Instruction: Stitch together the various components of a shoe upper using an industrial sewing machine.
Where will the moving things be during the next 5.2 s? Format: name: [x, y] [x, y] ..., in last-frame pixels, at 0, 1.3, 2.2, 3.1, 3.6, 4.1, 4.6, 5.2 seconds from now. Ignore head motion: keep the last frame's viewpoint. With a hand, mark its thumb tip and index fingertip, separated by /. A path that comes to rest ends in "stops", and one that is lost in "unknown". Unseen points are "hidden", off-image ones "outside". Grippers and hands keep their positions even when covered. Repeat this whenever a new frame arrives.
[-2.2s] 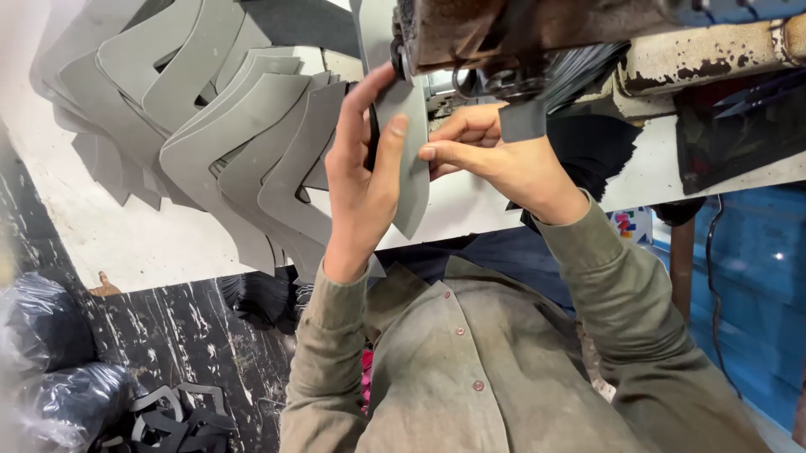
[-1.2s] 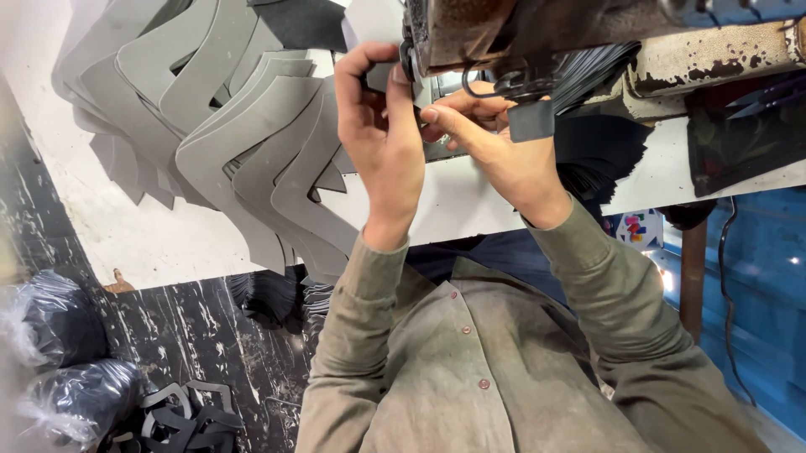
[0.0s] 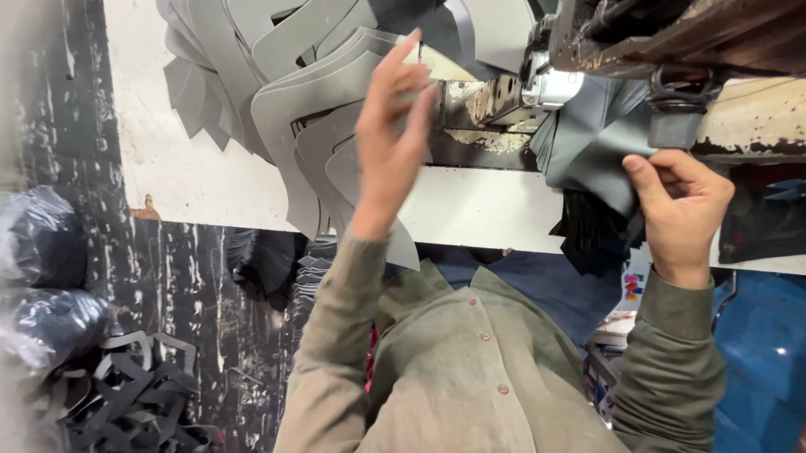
grey V-shaped lining piece: [343, 170] [481, 211] [496, 169] [539, 105] [507, 104] [509, 59] [507, 25] [507, 40]
black leather shoe panel: [615, 164] hidden [477, 111] [490, 100] [464, 122] [482, 56] [464, 42] [442, 24]
left hand: [432, 93]/[413, 41] [519, 142]/[535, 109] [533, 106]/[530, 64] [529, 94]/[527, 57] [509, 112]/[514, 65] [515, 112]/[520, 73] [524, 46]/[520, 28] [356, 162]/[337, 146]
right hand: [633, 160]/[636, 166] [491, 251]/[482, 242] [516, 199]/[511, 194] [594, 107]/[595, 100] [536, 136]/[526, 139] [540, 124]/[527, 123] [556, 115]/[544, 111] [632, 144]/[634, 151]

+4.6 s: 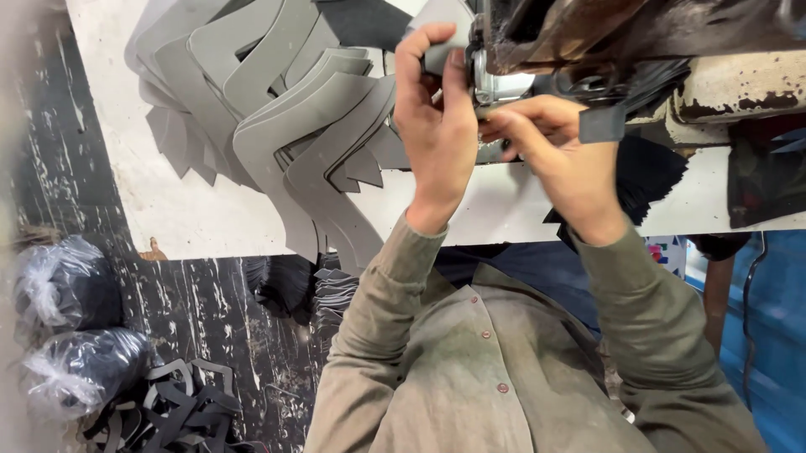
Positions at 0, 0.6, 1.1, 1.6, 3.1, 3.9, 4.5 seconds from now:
black leather shoe panel: [411, 52] [386, 38] [386, 38] hidden hidden hidden hidden
grey V-shaped lining piece: [309, 174] [323, 180] [359, 180] [437, 172] [452, 171] [470, 112] [471, 98]
black leather shoe panel: hidden [550, 140] [508, 171] hidden [430, 113] [449, 141] [438, 114]
left hand: [461, 54]/[453, 37] [327, 184]/[305, 172] [363, 190]/[346, 162] [432, 183]/[441, 167] [468, 107]/[455, 81] [476, 126]/[454, 82] [457, 112]/[453, 63]
right hand: [507, 116]/[496, 114] [595, 131]/[601, 137] [522, 176]/[521, 176] [468, 221]/[461, 214] [468, 210]/[463, 202] [532, 106]/[539, 95] [488, 149]/[480, 151]

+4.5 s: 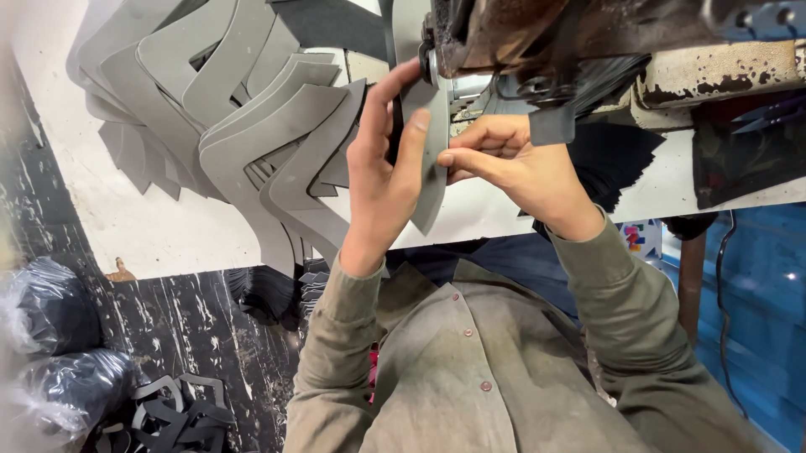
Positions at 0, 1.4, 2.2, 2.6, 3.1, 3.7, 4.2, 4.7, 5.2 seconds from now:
grey V-shaped lining piece: [426, 107] [381, 70] [381, 70] [381, 70] [381, 70] [381, 70] [381, 70] [381, 70] hidden
black leather shoe panel: [394, 126] [317, 61] [317, 61] [317, 61] [317, 61] [317, 61] [317, 61] [317, 61] hidden
grey V-shaped lining piece: [287, 195] [307, 176] [399, 185] [413, 253] [418, 231] [398, 248] [411, 261] [413, 213] [407, 193]
black leather shoe panel: hidden [544, 120] [391, 240] [417, 299] [399, 280] [378, 258] [396, 269] [391, 202] [386, 130]
left hand: [419, 117]/[410, 66] [347, 156]/[324, 127] [382, 218]/[388, 211] [390, 205]/[430, 193] [413, 167]/[422, 123] [370, 204]/[397, 175] [384, 170]/[410, 140] [416, 130]/[429, 107] [424, 121]/[411, 86]
right hand: [456, 151]/[449, 154] [569, 119]/[579, 119] [412, 231]/[406, 226] [457, 279]/[454, 271] [430, 263]/[424, 255] [423, 275]/[421, 267] [446, 280]/[440, 275] [418, 245]/[417, 243] [422, 228]/[421, 227]

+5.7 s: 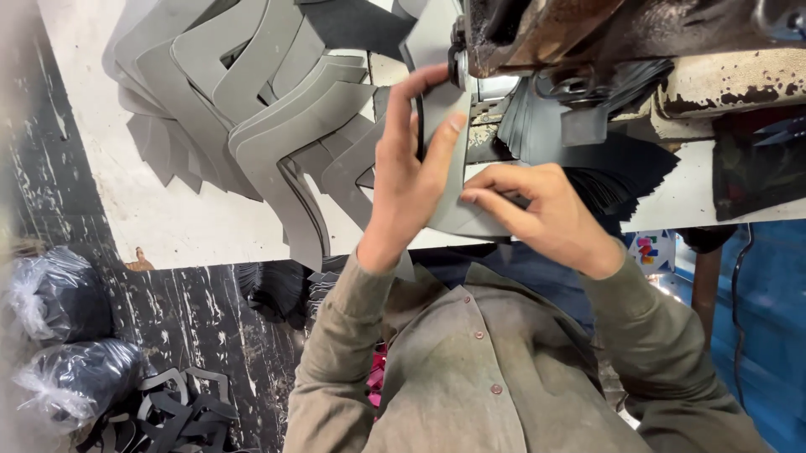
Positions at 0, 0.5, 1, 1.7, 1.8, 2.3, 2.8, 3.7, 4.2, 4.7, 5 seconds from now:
grey V-shaped lining piece: [447, 170] [455, 133] [461, 122] [432, 79] [429, 61] [416, 2] [446, 9] [400, 49] stops
black leather shoe panel: [419, 126] [427, 158] [420, 122] [409, 72] [404, 54] [455, 10] outside hidden hidden hidden hidden
bunch of grey lining pieces: hidden hidden hidden hidden hidden [262, 152] [262, 152] [262, 152] [262, 152] [272, 174] [330, 210]
black leather shoe panel: hidden hidden hidden hidden hidden hidden hidden [547, 176] [546, 171] [539, 209] [528, 218]
left hand: [458, 116]/[441, 76] [463, 155]/[442, 117] [439, 68]/[441, 35] [435, 135]/[432, 97] [436, 122]/[431, 84] [438, 44]/[432, 19] outside outside outside [256, 193]/[218, 165] [312, 228]/[286, 195]
right hand: [475, 196]/[469, 194] [501, 128]/[501, 116] [483, 152]/[476, 148] [468, 133]/[462, 133] [468, 126]/[462, 127] [493, 111]/[485, 110] [521, 159]/[533, 105] [571, 233]/[563, 170] [552, 196]/[585, 181] [558, 210]/[569, 215] [527, 225]/[536, 233]

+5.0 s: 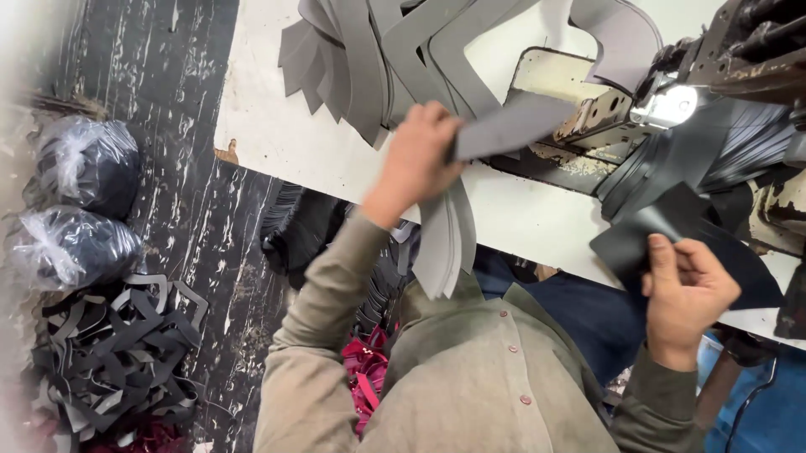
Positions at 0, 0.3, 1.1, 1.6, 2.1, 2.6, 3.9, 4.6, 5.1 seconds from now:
bunch of grey lining pieces: [451, 164] [464, 145] [452, 101] [482, 90] stops
grey V-shaped lining piece: hidden hidden hidden [592, 138] [595, 194] [601, 175] [664, 113] [674, 107] [665, 89]
black leather shoe panel: [661, 233] [669, 234] [655, 227] [531, 205] hidden hidden [588, 141] [590, 117] [592, 100]
left hand: [456, 162]/[458, 120] [472, 147]/[476, 99] [450, 107]/[439, 82] [535, 178]/[541, 174] [610, 127]/[642, 94] [624, 115]/[651, 92] [623, 160]/[621, 118] [657, 61]/[685, 24] [613, 131]/[631, 90]
right hand: [658, 237]/[662, 250] [665, 242]/[668, 251] [643, 237]/[640, 231] [557, 202]/[554, 197] [561, 250]/[551, 241] [544, 224]/[539, 222] [673, 139]/[676, 136] [639, 151]/[634, 150] [633, 151]/[618, 154]

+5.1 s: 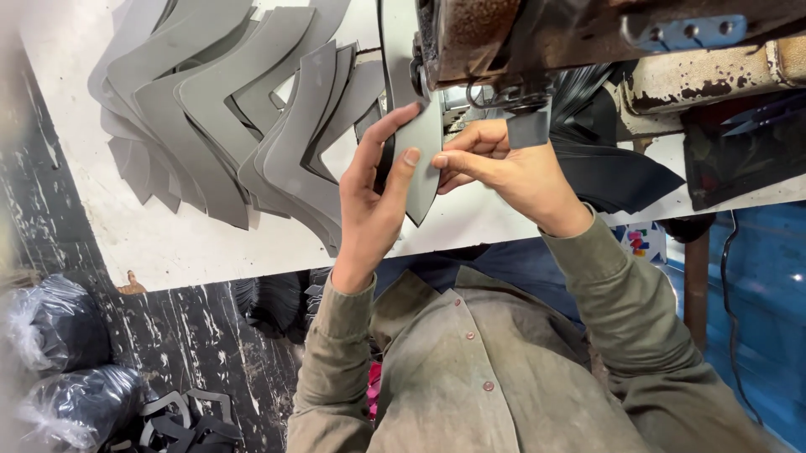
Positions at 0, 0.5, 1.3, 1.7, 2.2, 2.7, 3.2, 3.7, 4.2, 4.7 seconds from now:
grey V-shaped lining piece: [416, 113] [397, 61] [384, 63] [384, 63] [384, 63] [384, 63] [384, 63] [384, 63] hidden hidden
black leather shoe panel: [387, 126] [376, 61] hidden hidden hidden hidden hidden hidden hidden hidden
grey V-shaped lining piece: [283, 170] [283, 170] [277, 155] [252, 188] [389, 248] [413, 225] [403, 223] [415, 197] [415, 168] [433, 122]
black leather shoe panel: hidden hidden [540, 148] [550, 149] [391, 272] [391, 184] [392, 160] [392, 135] [400, 192] [402, 139]
left hand: [414, 151]/[409, 107] [415, 109]/[411, 78] [297, 165]/[259, 147] [256, 185]/[240, 181] [364, 193]/[399, 175] [418, 172]/[408, 111] [409, 128]/[411, 112] [427, 126]/[409, 86] [437, 175]/[409, 137] [428, 121]/[408, 84]
right hand: [448, 156]/[440, 161] [445, 131]/[437, 132] [557, 144]/[569, 144] [572, 126]/[576, 126] [435, 260]/[431, 253] [429, 263]/[425, 257] [421, 250]/[417, 244] [442, 224]/[436, 216] [457, 160]/[455, 147] [500, 117]/[500, 108]

